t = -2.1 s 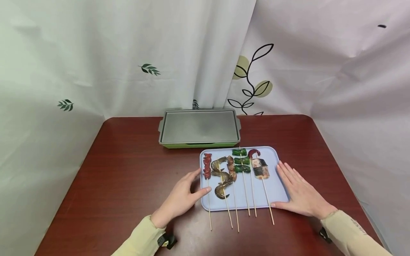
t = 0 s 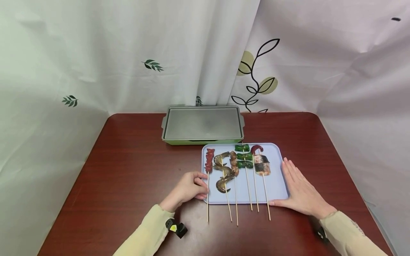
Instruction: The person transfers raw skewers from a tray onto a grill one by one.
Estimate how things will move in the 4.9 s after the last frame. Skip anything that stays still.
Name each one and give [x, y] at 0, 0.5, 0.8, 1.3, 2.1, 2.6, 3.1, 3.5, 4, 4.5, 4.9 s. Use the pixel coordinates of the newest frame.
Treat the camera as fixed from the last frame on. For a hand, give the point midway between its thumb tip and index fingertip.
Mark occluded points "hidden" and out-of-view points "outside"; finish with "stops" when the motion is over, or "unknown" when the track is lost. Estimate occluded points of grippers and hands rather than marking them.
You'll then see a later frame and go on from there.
red meat skewer: [209, 170] [208, 170] [208, 169] [212, 167] [192, 141] [174, 123] [172, 126] stops
left hand: [206, 186] [203, 189] [202, 189] [205, 188] [189, 162] [170, 141] [166, 140] [165, 141] [159, 135] [167, 137] [179, 147]

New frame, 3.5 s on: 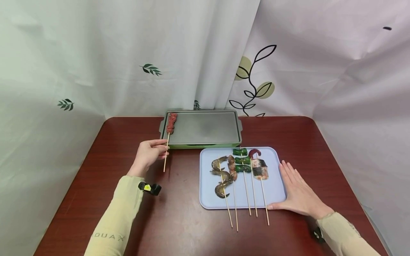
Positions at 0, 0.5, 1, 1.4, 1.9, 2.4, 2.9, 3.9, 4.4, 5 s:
left hand: [163, 144] [157, 139] [166, 141] [178, 151] [197, 169] [216, 191] [226, 205] [224, 207] [216, 204] [212, 203]

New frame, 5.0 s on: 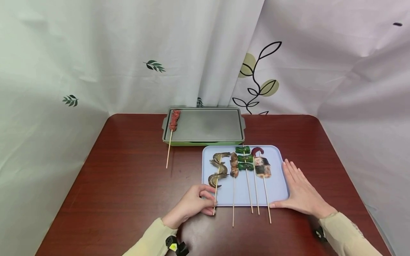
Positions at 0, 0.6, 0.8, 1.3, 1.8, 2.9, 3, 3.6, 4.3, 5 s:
shrimp skewer: [218, 174] [219, 172] [219, 170] [218, 164] [207, 142] [187, 125] stops
left hand: [214, 200] [211, 200] [210, 199] [208, 194] [199, 173] [182, 144] [182, 144] [181, 146] [180, 146] [185, 142]

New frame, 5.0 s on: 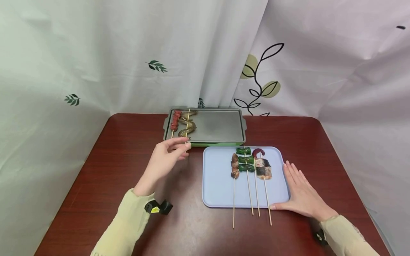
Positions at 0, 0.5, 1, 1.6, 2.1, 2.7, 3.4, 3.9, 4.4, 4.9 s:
left hand: [186, 142] [197, 157] [212, 175] [230, 195] [233, 198] [234, 200] [235, 201] [230, 200] [225, 199] [223, 198]

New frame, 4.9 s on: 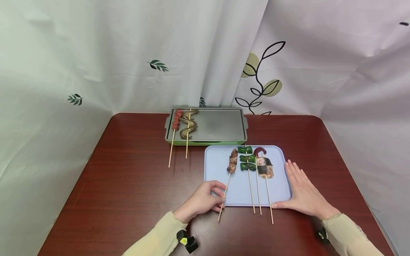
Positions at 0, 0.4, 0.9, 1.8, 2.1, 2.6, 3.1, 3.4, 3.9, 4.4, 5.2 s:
brown meat skewer: [231, 169] [230, 167] [226, 157] [207, 121] [204, 114] [201, 121] [202, 125] stops
left hand: [224, 197] [221, 196] [217, 187] [202, 148] [198, 138] [196, 141] [196, 143] [196, 142] [217, 161] [234, 184] [241, 190]

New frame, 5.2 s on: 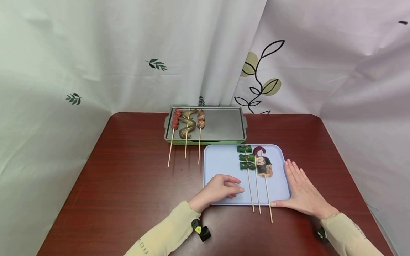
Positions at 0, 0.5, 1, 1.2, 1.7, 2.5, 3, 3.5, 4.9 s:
green pepper skewer: [247, 166] [247, 166] [247, 165] [247, 165] [246, 165] [253, 165] [250, 158] [241, 146] [213, 126]
left hand: [241, 189] [250, 190] [252, 191] [252, 192] [248, 191] [251, 194] [247, 187] [240, 174] [212, 144]

